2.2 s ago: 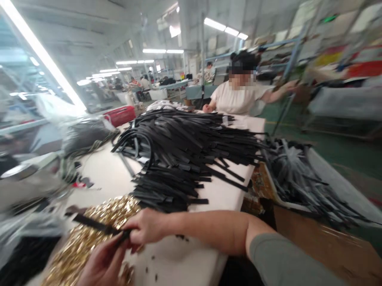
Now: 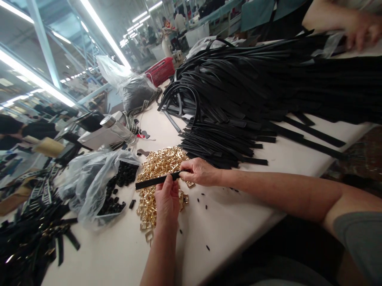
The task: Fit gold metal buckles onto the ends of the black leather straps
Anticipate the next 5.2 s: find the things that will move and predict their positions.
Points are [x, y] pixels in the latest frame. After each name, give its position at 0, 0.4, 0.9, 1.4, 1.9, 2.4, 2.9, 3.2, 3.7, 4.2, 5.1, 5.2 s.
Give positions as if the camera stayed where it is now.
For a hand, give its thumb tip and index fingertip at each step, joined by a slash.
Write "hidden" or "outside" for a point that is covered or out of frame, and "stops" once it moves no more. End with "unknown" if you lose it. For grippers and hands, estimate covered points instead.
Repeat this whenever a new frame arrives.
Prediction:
black leather strap: hidden hidden hidden hidden hidden hidden [186, 171] [185, 179] [184, 180] [185, 179] [184, 187] [184, 187]
left hand: [171, 174]/[166, 177] [175, 174]/[171, 174] [154, 178]/[159, 177] unknown
right hand: [182, 174]/[185, 178] [181, 174]/[185, 178] [180, 170]/[182, 169] [193, 140]/[192, 141] [199, 151]/[203, 145] [200, 148]/[203, 147] [184, 168]/[184, 169] [181, 184]/[179, 178] [178, 190]/[177, 181] [180, 185]/[181, 181] [174, 186]/[184, 194] [174, 186]/[182, 193]

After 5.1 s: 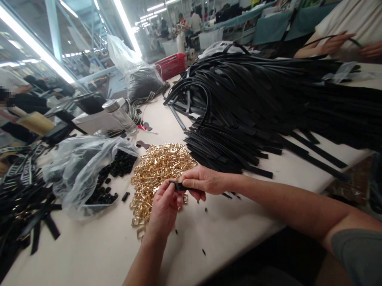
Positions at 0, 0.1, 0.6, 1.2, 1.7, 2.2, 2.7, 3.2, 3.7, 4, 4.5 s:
black leather strap: [189, 187] [188, 187] [189, 186] [187, 169] [190, 174] [187, 182] [192, 164] [189, 171] stops
left hand: [174, 185]/[175, 184] [174, 184]/[170, 181] [180, 188]/[181, 183] [186, 191]/[187, 193] [171, 184]/[173, 187] [172, 184]/[179, 191] [140, 180]/[147, 183] [121, 194]/[122, 195] [125, 202]/[125, 203] [105, 184]/[107, 183] [111, 179]/[111, 178]
right hand: [181, 184]/[187, 193] [180, 184]/[185, 192] [183, 188]/[189, 193] [188, 173]/[180, 168] [187, 180]/[181, 174] [183, 186]/[177, 182] [191, 166]/[195, 169] [188, 169]/[195, 172] [188, 169]/[193, 171] stops

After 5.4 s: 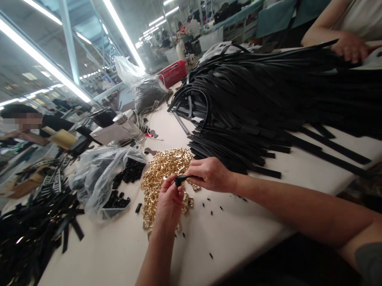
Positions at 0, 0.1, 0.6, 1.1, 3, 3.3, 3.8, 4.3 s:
black leather strap: [187, 178] [187, 179] [193, 177] [191, 175] [193, 189] [193, 185] [190, 181] [188, 176]
small black keeper loop: [178, 182] [178, 182] [182, 183] [181, 181] hidden [188, 186] [183, 183] [183, 176]
left hand: [179, 181]/[173, 177] [179, 182]/[173, 176] [180, 187]/[183, 179] [178, 185]/[179, 176] [193, 182]/[188, 178] [183, 183]/[175, 171] [178, 181]/[171, 171] [174, 180]/[170, 172]
right hand: [188, 178]/[189, 179] [187, 178]/[190, 179] [190, 181]/[192, 182] [190, 178]/[191, 178] [188, 194]/[178, 180] [189, 190]/[191, 182] [186, 185]/[183, 179] [191, 173]/[197, 175]

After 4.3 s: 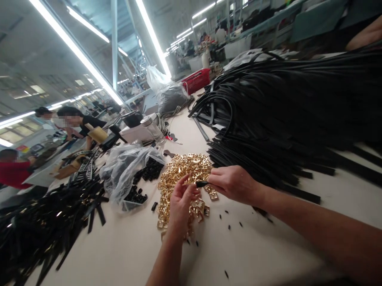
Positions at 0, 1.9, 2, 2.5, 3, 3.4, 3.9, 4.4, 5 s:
black leather strap: [207, 184] [218, 167] [216, 170] [210, 178] [207, 185] [205, 183] [207, 182] [207, 185] [208, 188]
small black keeper loop: [201, 184] hidden [209, 172] [204, 180] [201, 186] [200, 186] [201, 184] hidden hidden
gold metal buckle: hidden hidden hidden [189, 188] [191, 189] [188, 188] [191, 187] [192, 189] [197, 190]
right hand: [210, 181]/[216, 185] [214, 171]/[217, 171] [214, 174]/[215, 174] [210, 181]/[210, 182] [206, 188]/[205, 187] [205, 188]/[204, 186] [207, 186]/[205, 185] [205, 190]/[204, 188] [206, 193]/[204, 195]

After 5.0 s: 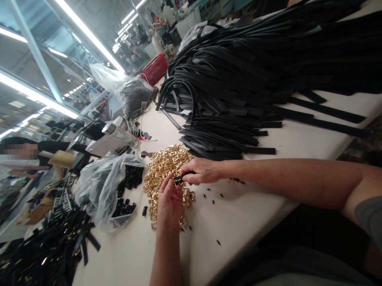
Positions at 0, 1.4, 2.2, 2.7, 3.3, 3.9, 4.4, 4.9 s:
gold metal buckle: [176, 180] [182, 184] [183, 182] [178, 180] [181, 181] [183, 181] [182, 178] [183, 183]
left hand: [173, 179]/[170, 175] [185, 182]/[183, 183] [181, 182]/[182, 181] [177, 181]/[173, 180] [181, 182]/[176, 184] [182, 182]/[178, 184] [178, 183]/[179, 175] [181, 184]/[180, 185]
right hand: [185, 180]/[184, 183] [186, 187]/[197, 187] [186, 185]/[196, 183] [188, 178]/[192, 181] [186, 182]/[188, 184] [187, 183]/[190, 185] [187, 180]/[190, 182] [187, 180]/[193, 178]

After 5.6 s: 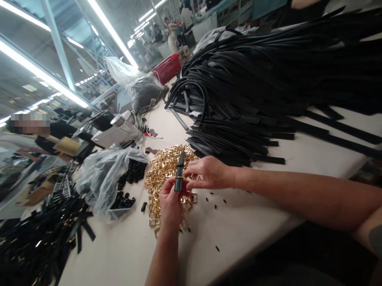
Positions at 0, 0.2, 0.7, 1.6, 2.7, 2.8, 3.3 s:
black leather strap: [180, 168] [181, 165] [171, 157] [170, 151] [170, 157] [171, 158] [169, 163]
small black keeper loop: [180, 165] [181, 163] [178, 166] [180, 157] [178, 163] [179, 165] [178, 169]
gold metal buckle: [178, 178] [182, 178] [185, 175] [188, 163] [186, 169] [187, 171] [186, 175]
small black keeper loop: hidden hidden hidden [130, 202] [162, 182] [168, 180] [177, 179]
left hand: [180, 181]/[180, 182] [184, 182]/[184, 182] [190, 180]/[193, 183] [130, 200]/[131, 200] [161, 182]/[158, 179] [168, 180]/[165, 178] [176, 177]/[174, 175]
right hand: [186, 186]/[189, 180] [183, 185]/[183, 182] [182, 175]/[184, 180] [184, 165]/[192, 169] [184, 173]/[189, 175] [185, 173]/[189, 176] [185, 177]/[189, 180]

